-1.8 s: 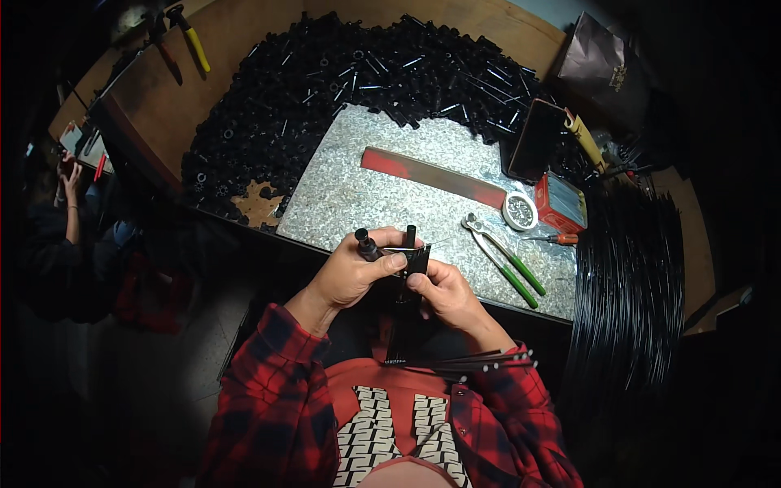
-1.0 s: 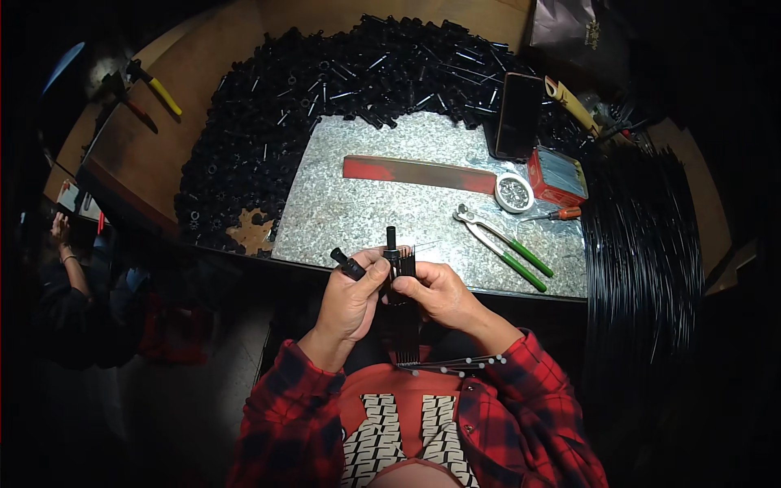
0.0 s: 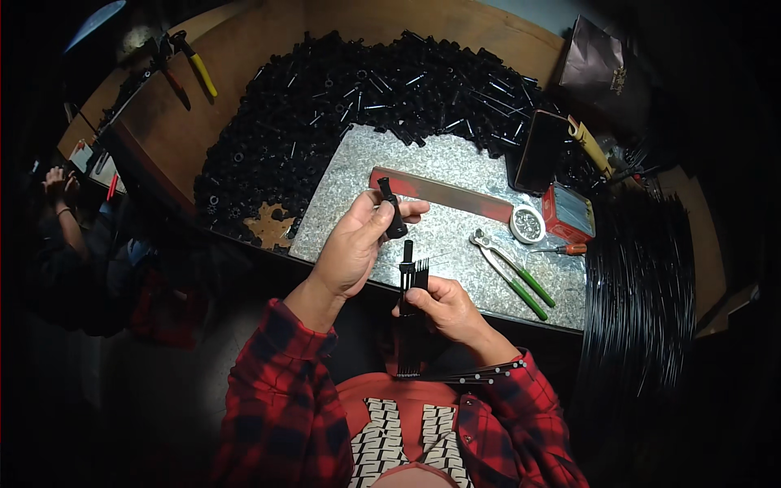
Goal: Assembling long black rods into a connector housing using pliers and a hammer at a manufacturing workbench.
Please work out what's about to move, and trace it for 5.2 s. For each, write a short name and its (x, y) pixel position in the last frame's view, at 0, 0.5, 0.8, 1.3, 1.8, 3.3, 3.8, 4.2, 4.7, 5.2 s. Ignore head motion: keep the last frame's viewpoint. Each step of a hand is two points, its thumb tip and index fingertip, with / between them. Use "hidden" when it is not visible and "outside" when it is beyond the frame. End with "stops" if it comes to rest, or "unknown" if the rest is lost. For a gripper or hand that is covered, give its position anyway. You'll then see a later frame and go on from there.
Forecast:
black cylindrical connector housing: (392, 209) (407, 227) (412, 228) (419, 228) (427, 228) (419, 233) (406, 233) (395, 237) (389, 239) (392, 249)
left hand: (389, 201)/(406, 194) (400, 222)/(423, 223) (381, 223)/(413, 219) (406, 260)/(428, 254) (413, 262)/(437, 255) (404, 263)/(431, 269) (391, 266)/(417, 257) (385, 268)/(412, 251) (378, 271)/(403, 254) (390, 284)/(419, 271)
right hand: (408, 291)/(402, 303) (408, 291)/(401, 302) (411, 287)/(402, 299) (416, 284)/(411, 295) (455, 219)/(451, 203) (425, 272)/(427, 260) (414, 272)/(428, 266) (406, 278)/(402, 296) (403, 281)/(399, 299) (407, 286)/(404, 306)

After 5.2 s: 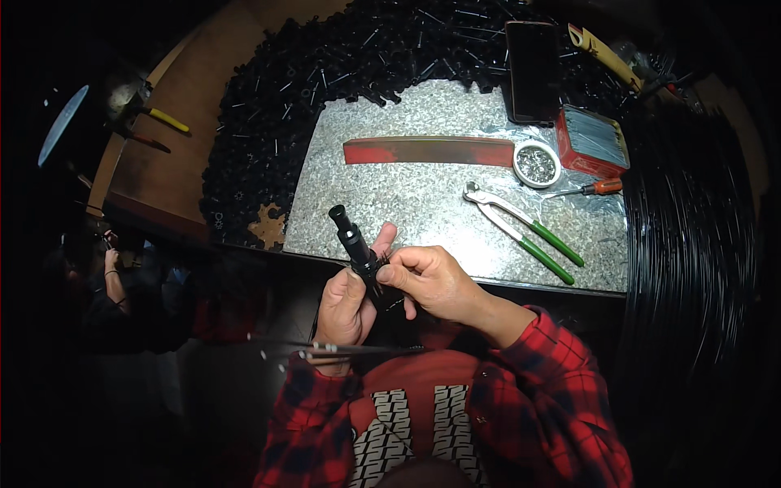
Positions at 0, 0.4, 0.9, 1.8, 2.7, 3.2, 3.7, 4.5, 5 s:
bundle of long black rods with hub: (387, 305) (391, 306) (381, 309) (367, 316) (371, 321) (362, 322) (300, 307) (284, 314) (289, 305)
black cylindrical connector housing: (350, 234) (352, 231) (337, 242) (321, 245) (329, 256) (316, 259) (283, 251) (280, 291) (278, 263)
left hand: (351, 273)/(390, 250) (353, 269)/(379, 240) (351, 274)/(369, 249) (323, 280)/(357, 246) (337, 277)/(366, 244) (311, 293)/(356, 247) (322, 306)/(311, 270) (298, 323)/(301, 284) (306, 295)/(297, 270)
right hand: (377, 269)/(383, 290) (380, 279)/(394, 293) (368, 284)/(384, 292) (358, 288)/(364, 293) (361, 302)/(381, 311) (353, 303)/(368, 304) (321, 291)/(342, 288) (318, 321)/(337, 311) (317, 304)/(331, 303)

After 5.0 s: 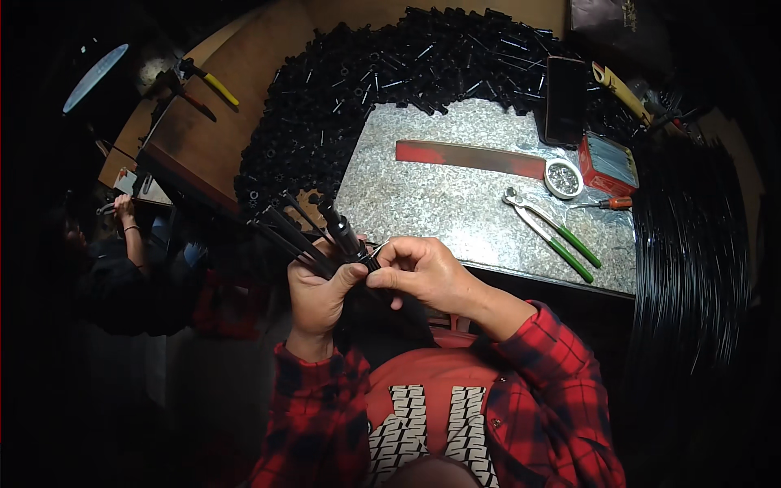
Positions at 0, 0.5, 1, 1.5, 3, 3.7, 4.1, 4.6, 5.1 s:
bundle of long black rods with hub: (342, 276) (341, 276) (335, 282) (324, 258) (347, 272) (353, 276) (353, 282) (362, 276) (374, 276)
black cylindrical connector housing: (340, 231) (342, 231) (335, 251) (312, 240) (309, 248) (318, 258) (339, 268) (359, 263) (379, 264)
green-handled pliers: (550, 232) (550, 232) (550, 232) (550, 232) (553, 228) (508, 214) (472, 240) (460, 272) (458, 312)
left hand: (366, 264)/(357, 241) (366, 260)/(358, 248) (358, 280)/(354, 253) (351, 253)/(318, 232) (355, 261)/(350, 255) (369, 261)/(360, 259) (398, 314)/(375, 250) (416, 304)/(393, 249) (422, 317)/(414, 274)
right hand: (370, 278)/(383, 279) (369, 282)/(390, 282) (365, 289)/(385, 291) (348, 264)/(371, 264) (538, 245)/(555, 232) (507, 246)/(528, 248) (504, 240)/(505, 216) (493, 282)/(501, 267) (479, 355)/(475, 323)

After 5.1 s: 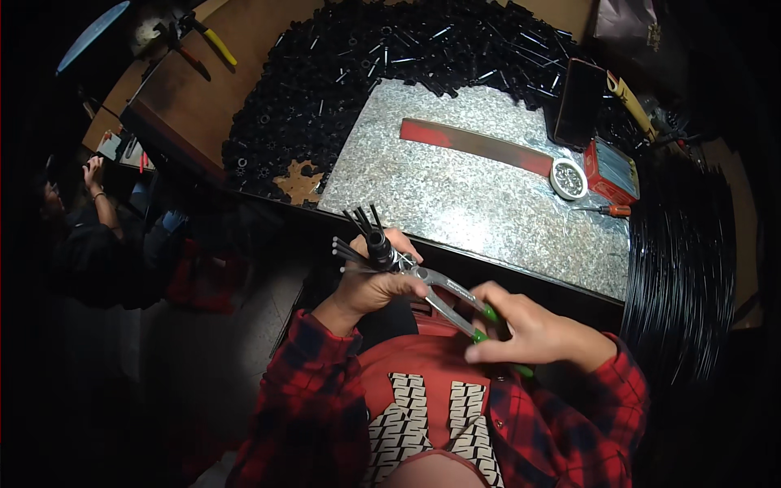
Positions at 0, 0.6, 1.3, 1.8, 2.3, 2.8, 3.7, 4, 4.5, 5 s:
bundle of long black rods with hub: (373, 260) (367, 245) (376, 249) (378, 252) (394, 251) (393, 248) (367, 256) (370, 252) (371, 262) (379, 276)
black cylindrical connector housing: (379, 248) (372, 233) (382, 236) (382, 240) (402, 243) (401, 238) (370, 247) (375, 242) (377, 255) (390, 273)
green-handled pliers: (459, 305) (458, 277) (454, 296) (462, 281) (484, 279) (474, 279) (488, 248) (477, 256) (473, 286) (472, 322)
left hand: (424, 308)/(415, 260) (417, 294)/(409, 249) (421, 297)/(407, 259) (428, 297)/(409, 231) (434, 307)/(418, 244) (425, 288)/(402, 240) (409, 297)/(389, 258) (417, 287)/(395, 250) (401, 308)/(391, 262) (417, 328)/(429, 270)
right hand: (477, 350)/(474, 317) (483, 308)/(486, 274) (482, 321)/(477, 301) (478, 305)/(490, 294) (511, 290)/(529, 276) (498, 295)/(519, 279) (526, 246)/(538, 235) (520, 254)/(535, 252) (504, 304)/(528, 292) (496, 367)/(495, 327)

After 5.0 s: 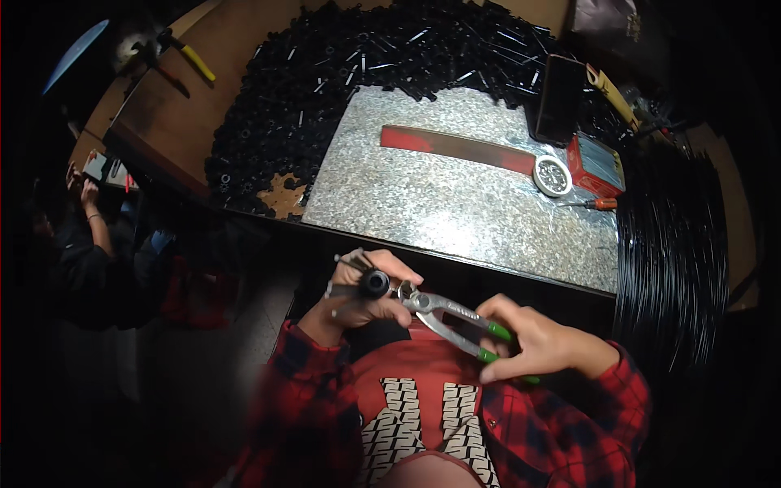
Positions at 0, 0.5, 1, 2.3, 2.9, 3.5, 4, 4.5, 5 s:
bundle of long black rods with hub: (364, 288) (365, 261) (386, 264) (361, 273) (366, 282) (371, 289) (399, 278) (410, 286) (409, 287)
black cylindrical connector housing: (375, 284) (376, 253) (398, 257) (370, 270) (375, 279) (379, 287) (408, 270) (423, 276) (424, 279)
green-handled pliers: (461, 327) (459, 305) (472, 295) (533, 187) (527, 159) (530, 160) (500, 242) (491, 281) (473, 298)
left hand: (405, 337)/(413, 279) (407, 315)/(412, 267) (426, 311)/(427, 269) (417, 311)/(396, 251) unknown
right hand: (489, 370)/(485, 330) (488, 340)/(494, 306) (504, 328)/(494, 288) (555, 204)/(556, 197) (544, 172)/(553, 171) (549, 175)/(555, 172) (457, 270)/(454, 268) (442, 301)/(438, 283) (437, 297)/(435, 283)

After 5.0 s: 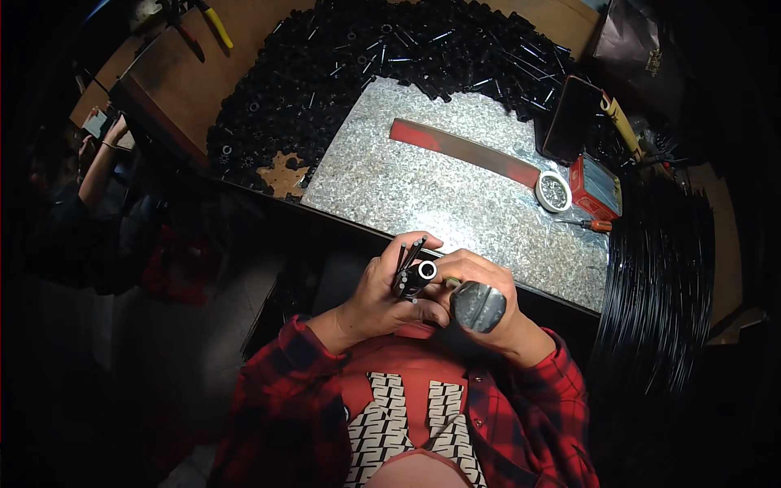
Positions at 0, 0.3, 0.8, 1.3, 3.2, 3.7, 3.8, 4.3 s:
bundle of long black rods with hub: (408, 281) (408, 281) (359, 266) (313, 251) (348, 267) (279, 210) (259, 208) (401, 265)
black cylindrical connector housing: (422, 274) (421, 275) (365, 260) (310, 239) (357, 264) (243, 183) (212, 182) (208, 195)
green-handled pliers: (470, 299) (464, 310) (393, 300) (424, 280) (443, 297) (482, 251) (486, 243) (498, 233)
left hand: (445, 327)/(435, 245) (444, 322)/(434, 244) (411, 322)/(418, 262) (346, 294)/(370, 237) (403, 289)/(391, 274) (249, 211)/(321, 196) (216, 200)/(294, 182) (276, 213)/(348, 211)
right hand: (434, 294)/(435, 279) (433, 294)/(432, 281) (393, 285)/(403, 272) (463, 303)/(435, 250) (478, 315)/(447, 274) (486, 285)/(496, 238) (487, 274)/(501, 230) (494, 343)/(503, 281)

